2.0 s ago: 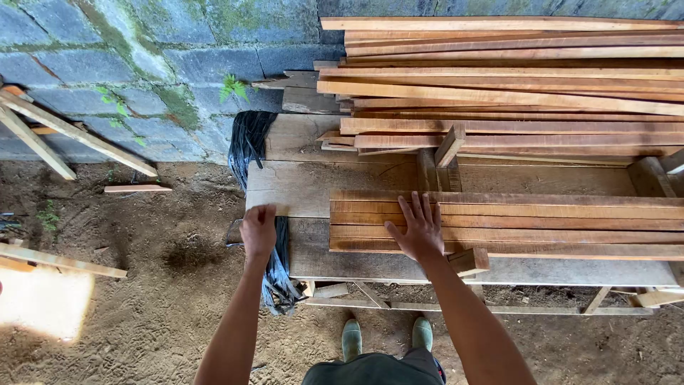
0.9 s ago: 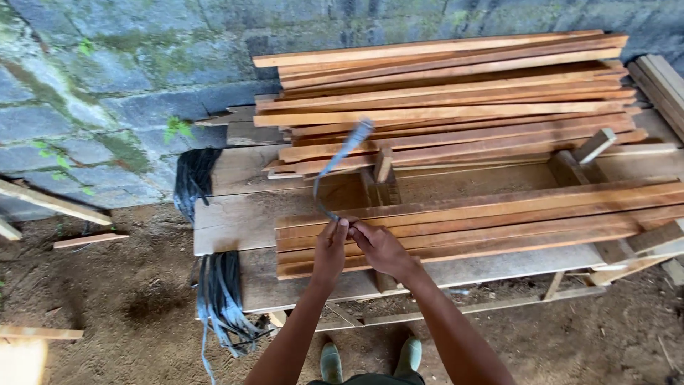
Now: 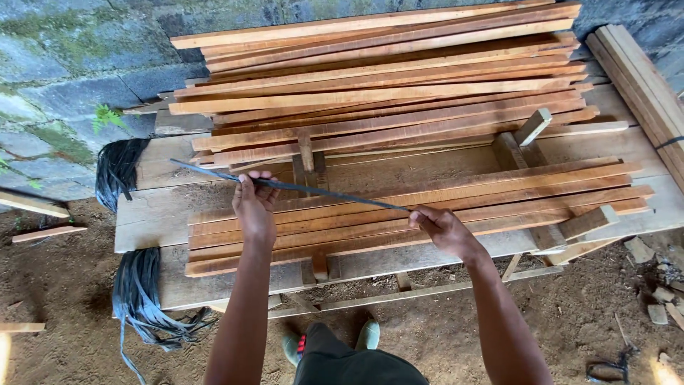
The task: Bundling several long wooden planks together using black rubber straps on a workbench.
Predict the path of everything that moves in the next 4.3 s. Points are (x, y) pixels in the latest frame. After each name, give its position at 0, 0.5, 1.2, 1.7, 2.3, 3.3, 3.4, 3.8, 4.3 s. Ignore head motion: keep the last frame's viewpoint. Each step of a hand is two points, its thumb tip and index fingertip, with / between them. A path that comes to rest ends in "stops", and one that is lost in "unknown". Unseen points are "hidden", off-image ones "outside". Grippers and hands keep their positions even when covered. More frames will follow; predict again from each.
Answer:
black rubber strap: (305, 189) (324, 174) (342, 158) (338, 158) (357, 163) (429, 171) (431, 175) (451, 180) (377, 189)
left hand: (240, 177)/(254, 176) (363, 180)/(378, 188) (359, 162)/(371, 167) (388, 186)/(387, 170) (341, 158)/(355, 159) (342, 181)/(344, 180) (346, 188)/(347, 190) (380, 259)/(381, 258) (387, 255)/(385, 251)
right hand: (414, 216)/(409, 228) (397, 204)/(399, 215) (405, 166)/(403, 156) (377, 163)/(379, 162) (409, 172)/(407, 170) (398, 167)/(394, 165) (399, 169)/(394, 166) (391, 175)/(386, 175) (376, 195)/(376, 197)

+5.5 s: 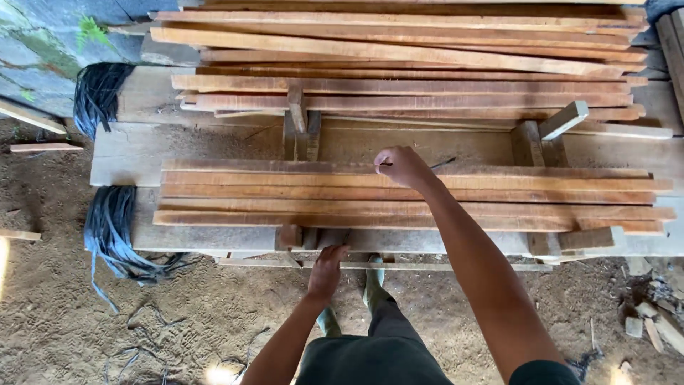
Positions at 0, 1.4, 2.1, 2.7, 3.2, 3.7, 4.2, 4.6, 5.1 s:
black rubber strap: (385, 165) (346, 204) (343, 189) (340, 188) (345, 181) (344, 181) (343, 181) (345, 186) (343, 191)
left hand: (338, 257)/(348, 246) (329, 216)/(339, 204) (341, 163)/(350, 147) (335, 167)/(334, 169) (344, 146)/(343, 151) (351, 150)/(345, 149) (355, 153)/(351, 150) (354, 156)/(352, 166) (348, 157)/(350, 168)
right hand: (380, 170)/(376, 165) (355, 171)/(347, 165) (355, 163)/(353, 160) (351, 127)/(346, 126) (352, 148)/(350, 152) (353, 147)/(354, 141) (356, 144)/(354, 149) (356, 145)/(355, 144) (363, 165)/(359, 164)

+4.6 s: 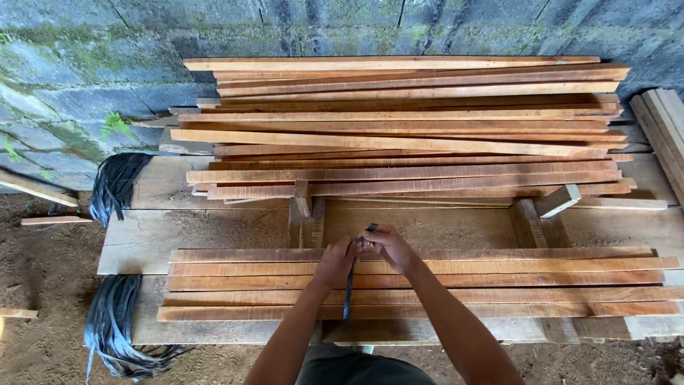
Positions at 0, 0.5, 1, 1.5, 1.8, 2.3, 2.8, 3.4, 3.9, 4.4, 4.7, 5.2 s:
left hand: (357, 242)/(355, 252) (351, 241)/(354, 250) (354, 239)/(360, 265) (349, 241)/(356, 241) (349, 240)/(352, 242) (345, 240)/(345, 245) (346, 237)/(348, 239) (340, 237)/(335, 237) (341, 244)/(341, 239) (335, 242)/(342, 240) (329, 235)/(336, 237) (333, 243)/(333, 247)
right hand: (358, 233)/(358, 231) (366, 251)/(362, 249) (365, 251)/(359, 245) (366, 255)/(355, 250) (360, 242)/(356, 237) (358, 225)/(359, 226) (354, 232)/(359, 239) (351, 228)/(357, 233) (349, 247)/(354, 244) (346, 229)/(353, 235) (348, 231)/(355, 235) (338, 234)/(351, 234)

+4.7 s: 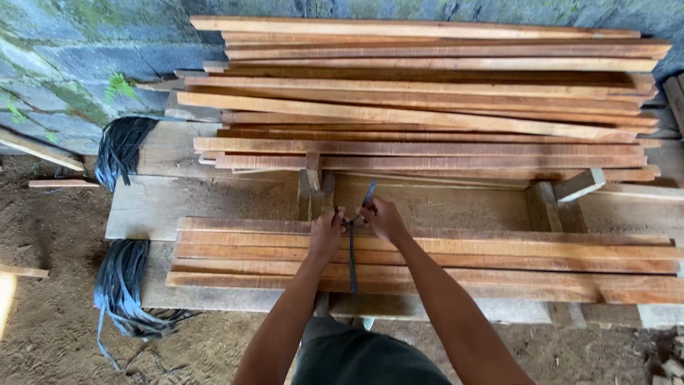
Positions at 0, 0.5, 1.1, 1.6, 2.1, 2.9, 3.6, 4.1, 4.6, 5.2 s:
black rubber strap: (352, 246) (348, 248) (343, 246) (347, 246) (348, 249) (342, 250) (341, 248) (341, 251) stops
left hand: (338, 213)/(345, 215) (342, 221)/(342, 225) (332, 206)/(342, 220) (332, 204)/(342, 225) (331, 212)/(339, 228) (323, 223)/(332, 241) (329, 217)/(332, 235) stops
right hand: (357, 210)/(364, 214) (347, 213)/(360, 213) (346, 208)/(359, 211) (356, 193)/(351, 201) (356, 182)/(360, 193) (339, 198)/(344, 202) (340, 186)/(339, 201) stops

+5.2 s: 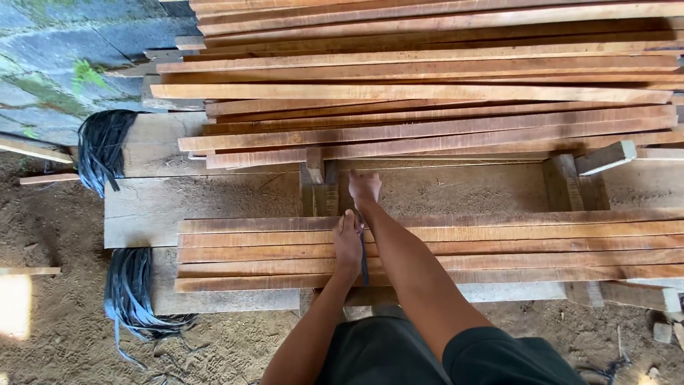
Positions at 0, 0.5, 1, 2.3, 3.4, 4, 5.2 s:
left hand: (347, 209)/(357, 228) (349, 206)/(357, 225) (348, 205)/(354, 226) (354, 207)/(357, 226) (340, 187)/(355, 200) (352, 205)/(353, 214) (362, 222)/(359, 216)
right hand: (353, 173)/(355, 186) (355, 175)/(353, 188) (352, 178)/(357, 187) (363, 174)/(365, 190) (363, 235)/(358, 221) (364, 236)/(358, 216) (350, 208)/(340, 196)

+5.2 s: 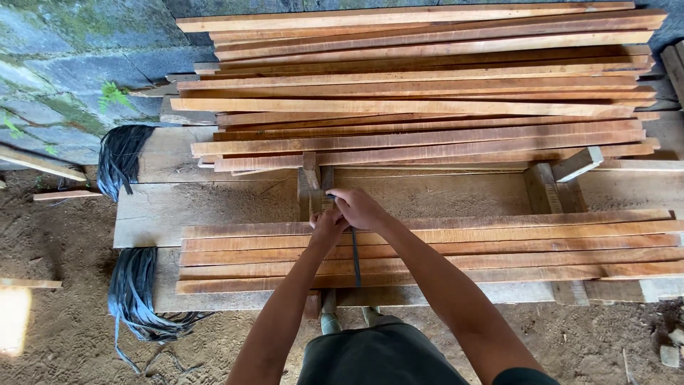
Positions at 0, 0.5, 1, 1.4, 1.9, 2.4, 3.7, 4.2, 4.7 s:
left hand: (352, 222)/(349, 217) (354, 220)/(350, 220) (352, 212)/(354, 213) (350, 217)/(340, 212) (350, 222)/(342, 214) (347, 221)/(336, 216) (353, 220)/(349, 220) (346, 228)/(343, 223) (352, 225)/(345, 226)
right hand: (337, 201)/(329, 192) (345, 187)/(347, 176) (355, 221)/(351, 214) (354, 223)/(350, 214) (355, 224)/(349, 211) (355, 225)/(353, 218) (354, 217)/(355, 217) (359, 213)/(358, 211) (354, 206)/(358, 203)

